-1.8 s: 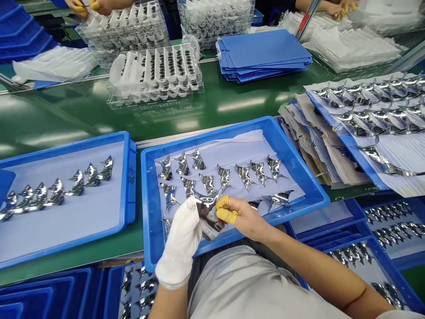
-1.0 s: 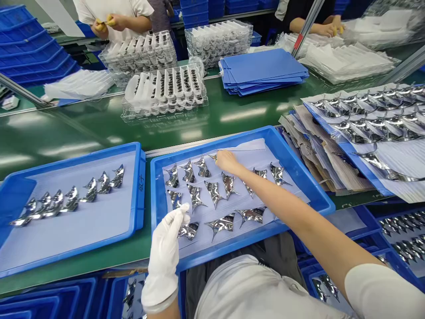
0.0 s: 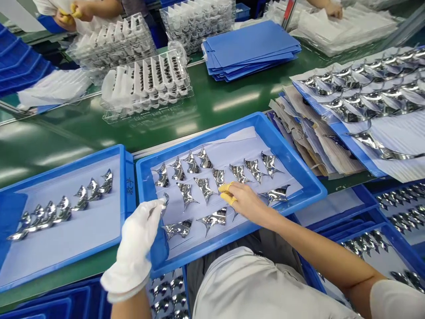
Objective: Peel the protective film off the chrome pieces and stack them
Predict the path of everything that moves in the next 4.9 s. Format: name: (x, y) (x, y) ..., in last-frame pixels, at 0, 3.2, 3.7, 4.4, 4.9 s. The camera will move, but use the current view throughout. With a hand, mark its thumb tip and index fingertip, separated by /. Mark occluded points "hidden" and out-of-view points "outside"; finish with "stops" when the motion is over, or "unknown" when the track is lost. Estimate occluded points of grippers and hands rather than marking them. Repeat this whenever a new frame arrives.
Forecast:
curved chrome piece: (163, 203) (399, 141) stops
curved chrome piece: (186, 194) (187, 192) (199, 213) (212, 212) (219, 218)
left hand: (167, 206)/(165, 206) (192, 200)/(185, 199) (189, 203)/(189, 198) (210, 211)/(202, 188) (191, 195)/(205, 205)
right hand: (223, 194)/(219, 193) (343, 154)/(337, 150) (228, 204)/(217, 197) (225, 227)/(218, 228) (225, 220)/(229, 225)

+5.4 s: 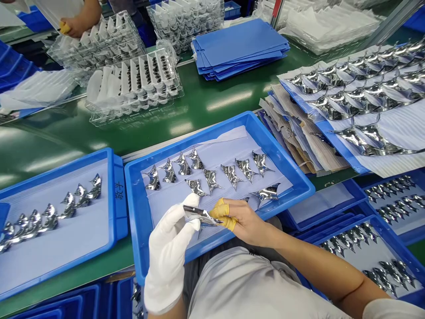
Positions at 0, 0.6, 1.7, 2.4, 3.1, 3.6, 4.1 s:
curved chrome piece: (201, 217) (206, 216) (204, 223) (202, 223) (201, 227) (206, 217) (200, 216)
left hand: (194, 220)/(191, 203) (211, 216)/(199, 187) (202, 198)/(202, 196) (187, 202)/(201, 194) (192, 203)/(202, 200) (203, 226)/(185, 203) (191, 214)/(182, 194)
right hand: (216, 220)/(211, 226) (212, 224)/(218, 224) (209, 211)/(211, 219) (207, 222)/(215, 225) (202, 233)/(211, 234) (212, 226)/(214, 225) (217, 224)/(209, 231)

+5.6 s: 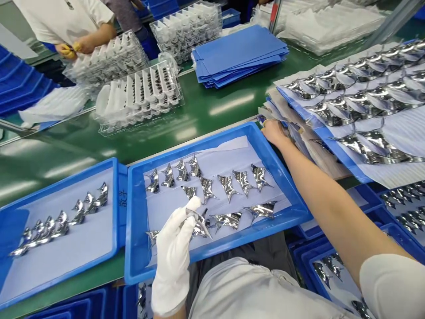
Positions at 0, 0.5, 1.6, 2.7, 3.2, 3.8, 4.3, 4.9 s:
curved chrome piece: (199, 222) (184, 233) (181, 241) (185, 238) (184, 218) (187, 219) (193, 224) (192, 234)
small dark blue hand tool: hidden (218, 199) (192, 230) (194, 231) (275, 141) (263, 122) hidden hidden
left hand: (190, 218)/(190, 202) (180, 225)/(178, 209) (180, 228)/(184, 217) (184, 226)/(185, 214) (182, 214)/(181, 197) (184, 213)/(181, 206) (194, 219)/(188, 204) (178, 213)/(187, 208)

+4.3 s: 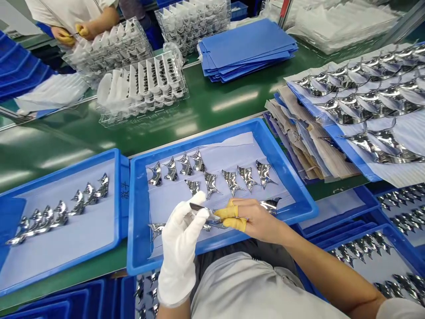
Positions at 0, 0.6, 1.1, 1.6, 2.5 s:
curved chrome piece: (206, 215) (203, 227) (211, 158) stops
curved chrome piece: (193, 187) (193, 187) (193, 187) (193, 187) (197, 223)
left hand: (203, 212)/(196, 197) (186, 205)/(195, 201) (169, 211)/(176, 201) (191, 207)/(187, 205) (186, 201)/(192, 194)
right hand: (224, 225)/(213, 221) (212, 224)/(217, 228) (217, 162)/(216, 163) (207, 155)/(209, 156) (208, 225)/(205, 226)

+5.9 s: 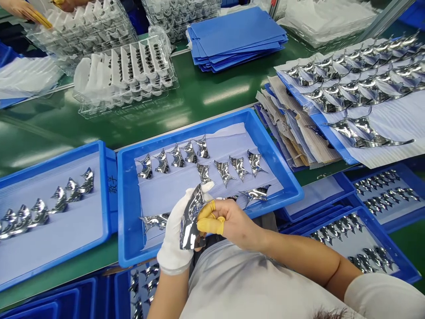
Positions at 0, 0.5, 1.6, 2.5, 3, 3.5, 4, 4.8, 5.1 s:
curved chrome piece: (193, 219) (192, 221) (197, 221) (214, 141) stops
curved chrome piece: (204, 173) (204, 173) (204, 173) (204, 173) (201, 174) (179, 192) (171, 203) (179, 206) (171, 202)
left hand: (192, 191)/(198, 193) (173, 201)/(184, 188) (184, 192)/(192, 185) (173, 201)/(189, 193) (180, 196)/(182, 187) (188, 196)/(181, 179) (177, 198)/(176, 187) (173, 192)/(185, 183) (186, 205)/(180, 182)
right hand: (194, 232)/(200, 229) (197, 231)/(202, 227) (204, 219)/(212, 219) (213, 141)/(217, 140) (206, 179)/(206, 183) (212, 153)/(210, 155) unknown

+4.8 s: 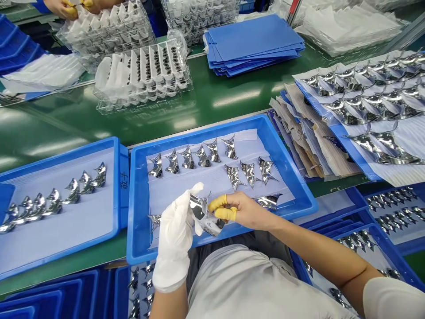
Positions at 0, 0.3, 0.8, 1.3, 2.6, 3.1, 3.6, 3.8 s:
curved chrome piece: (205, 214) (200, 210) (208, 217) (212, 217) (209, 218) (214, 221) (214, 222) (217, 219)
left hand: (188, 196)/(198, 186) (201, 210)/(195, 185) (179, 196)/(193, 191) (196, 197)/(195, 185) (191, 194)/(196, 182) unknown
right hand: (212, 214)/(207, 215) (214, 223)/(206, 225) (212, 216)/(219, 220) (213, 210)/(218, 216) (210, 211)/(214, 217) (205, 229)/(212, 227) (208, 230)/(216, 228) (213, 225)/(215, 224)

